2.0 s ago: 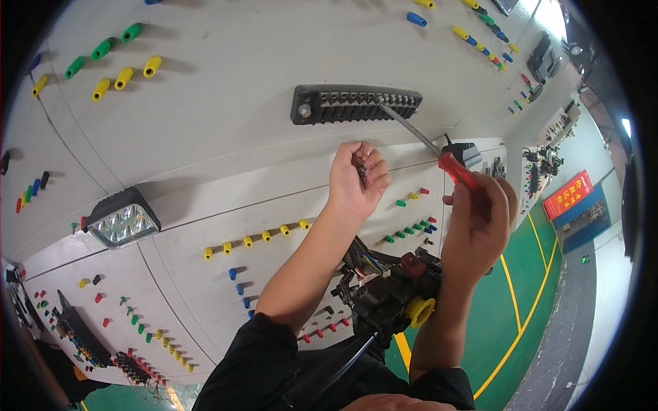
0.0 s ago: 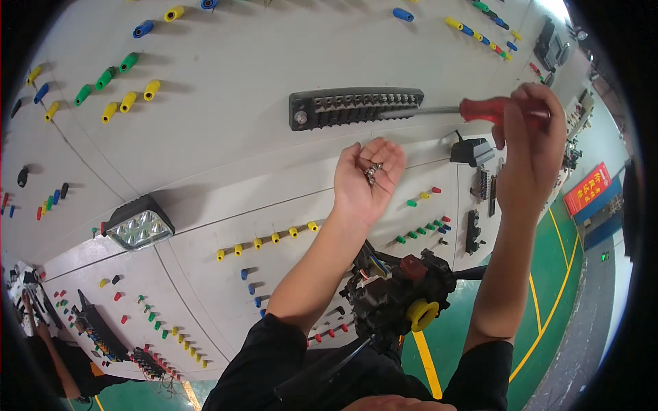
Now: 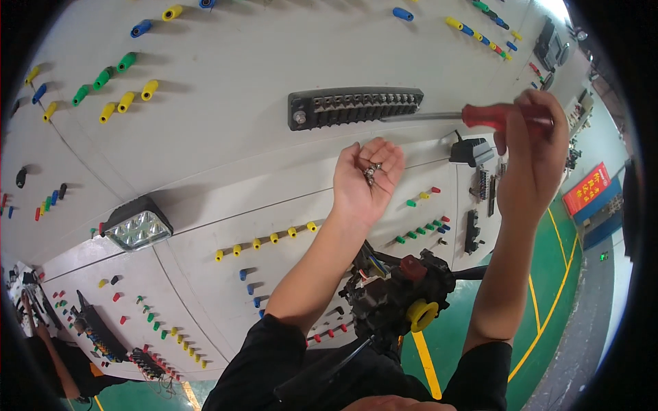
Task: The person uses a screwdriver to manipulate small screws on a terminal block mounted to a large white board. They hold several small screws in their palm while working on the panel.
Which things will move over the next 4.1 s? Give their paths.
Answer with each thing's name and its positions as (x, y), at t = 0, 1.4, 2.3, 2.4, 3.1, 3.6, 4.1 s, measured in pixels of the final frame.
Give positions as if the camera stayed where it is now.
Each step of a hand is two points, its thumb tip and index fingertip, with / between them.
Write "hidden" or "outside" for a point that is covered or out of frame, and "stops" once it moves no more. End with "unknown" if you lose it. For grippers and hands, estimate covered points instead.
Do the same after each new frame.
red-handled screwdriver: (476, 115) (464, 147) (464, 149) (466, 148) (442, 159) (447, 154) (444, 159)
handful of small screws: (372, 173) (358, 169) (354, 167) (356, 167) (359, 171) (369, 173) (367, 173)
left hand: (359, 146)/(377, 143) (353, 145)/(357, 155) (348, 142)/(352, 155) (349, 142)/(353, 155) (354, 144)/(358, 158) (365, 147)/(369, 161) (365, 148)/(368, 162)
right hand: (515, 117)/(530, 92) (487, 172)/(512, 168) (489, 176)/(511, 171) (491, 175)/(513, 171) (468, 206)/(492, 168) (475, 188)/(512, 146) (467, 178)/(495, 143)

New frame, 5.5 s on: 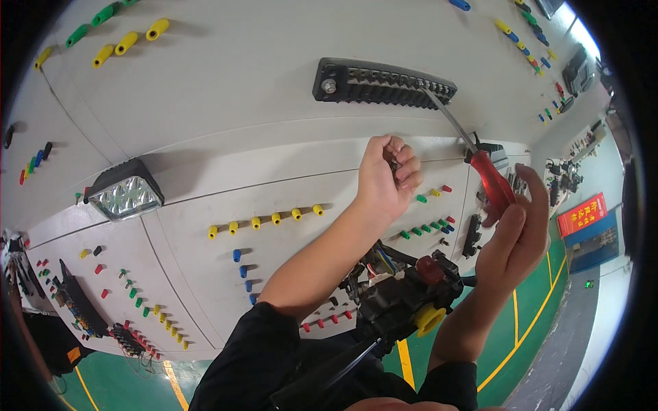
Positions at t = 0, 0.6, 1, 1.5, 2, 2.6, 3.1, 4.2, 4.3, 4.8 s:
left hand: (391, 138)/(393, 151) (380, 136)/(401, 138) (378, 135)/(408, 130) (381, 137)/(410, 129) stops
right hand: (501, 204)/(523, 176) (503, 188)/(519, 172) (499, 190)/(522, 173) (499, 196)/(530, 171) (497, 191)/(531, 171) (488, 200)/(526, 183) (484, 200)/(512, 181) (485, 200)/(531, 167) (483, 202)/(508, 166) (494, 204)/(516, 177)

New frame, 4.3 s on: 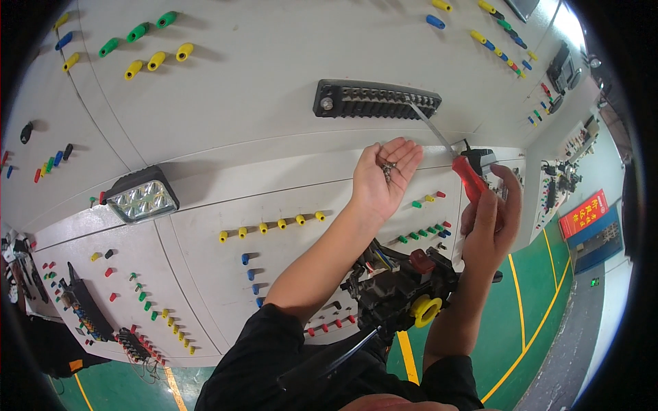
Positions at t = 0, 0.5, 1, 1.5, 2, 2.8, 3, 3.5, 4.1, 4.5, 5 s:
red-handled screwdriver: (463, 167) (463, 166) (489, 162) (484, 137) (494, 165) (476, 176) (470, 173) (461, 177) (464, 169) (467, 160) (471, 158)
right hand: (470, 199)/(491, 165) (479, 199)/(499, 174) (515, 187)/(518, 174) (520, 157)/(516, 148) (531, 186)/(524, 174) (497, 214)/(507, 197) (490, 211)/(502, 194) (466, 217)/(484, 200) (479, 208)/(496, 189) (475, 195)/(497, 168) (471, 206)/(497, 175)

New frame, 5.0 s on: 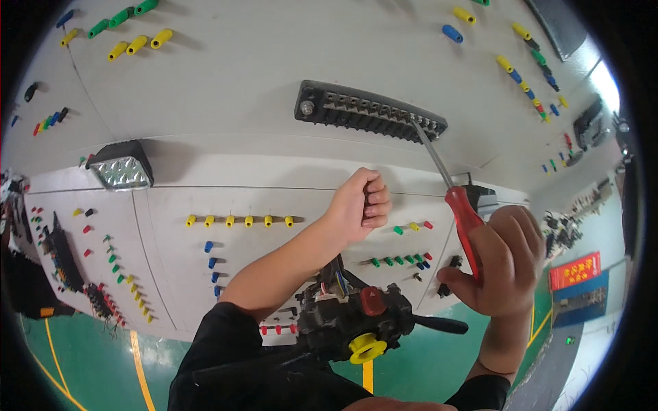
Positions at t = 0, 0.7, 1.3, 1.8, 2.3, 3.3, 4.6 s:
red-handled screwdriver: (458, 200) (459, 197) (462, 198) (442, 206) (457, 203) (446, 207) (453, 205)
handful of small screws: (366, 198) (362, 193) (374, 185) (368, 180) (379, 172) (370, 178) (373, 183)
left hand: (376, 171)/(364, 189) (372, 172)/(365, 193) (382, 164)/(383, 178) (369, 153)/(377, 168) (380, 141)/(392, 156) (366, 150)/(383, 165) (372, 157)/(390, 165)
right hand: (445, 253)/(482, 229) (460, 277)/(465, 255) (484, 316)/(494, 268) (449, 313)/(445, 268) (437, 287)/(485, 269) (453, 304)/(472, 283) (456, 290)/(483, 261)

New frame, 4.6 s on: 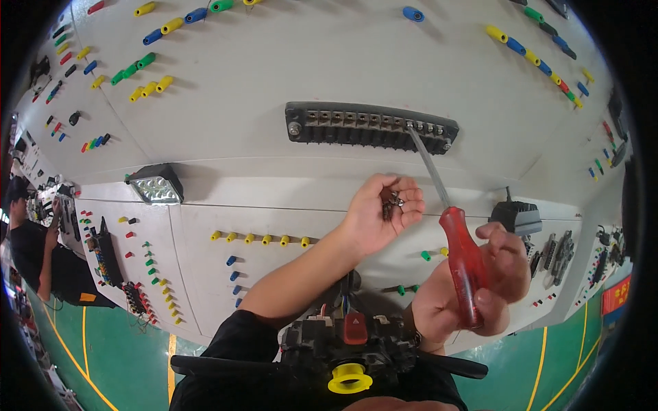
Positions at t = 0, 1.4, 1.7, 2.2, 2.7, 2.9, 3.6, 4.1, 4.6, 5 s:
red-handled screwdriver: (453, 222) (444, 224) (460, 225) (445, 223) (463, 223) (459, 223) (470, 222) (470, 221) (461, 225) (468, 220)
right hand: (454, 332)/(489, 298) (437, 339)/(450, 338) (467, 349)/(476, 324) (430, 332)/(476, 328) (459, 326)/(489, 304) (477, 316)/(491, 290) (469, 310)/(510, 311) (474, 290)/(531, 288) (453, 316)/(497, 296) (459, 280)/(522, 290)

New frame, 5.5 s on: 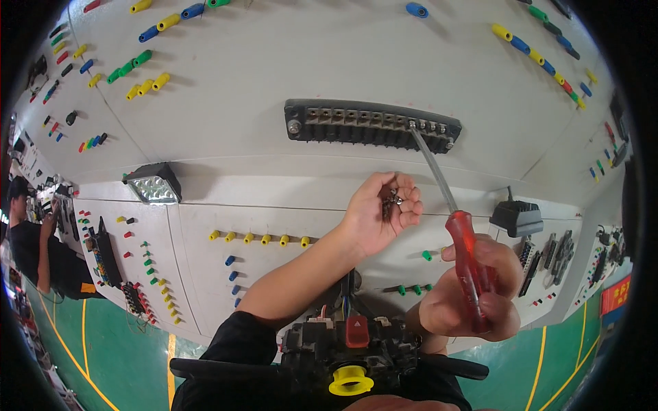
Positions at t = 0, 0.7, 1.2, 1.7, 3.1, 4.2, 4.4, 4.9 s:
red-handled screwdriver: (460, 226) (469, 222) (468, 225) (518, 209) (515, 193) (501, 202) (494, 206) (444, 226)
left hand: (392, 173)/(409, 185) (392, 172)/(409, 184) (393, 175)/(409, 186) (400, 176)/(416, 192) (396, 170)/(407, 184) (398, 184)/(403, 199) stops
right hand: (455, 295)/(500, 298) (476, 297)/(527, 274) (475, 280)/(525, 267) (562, 267)/(577, 243) (565, 237)/(580, 215) (537, 259)/(572, 235) (525, 262)/(564, 250) (426, 290)/(451, 294)

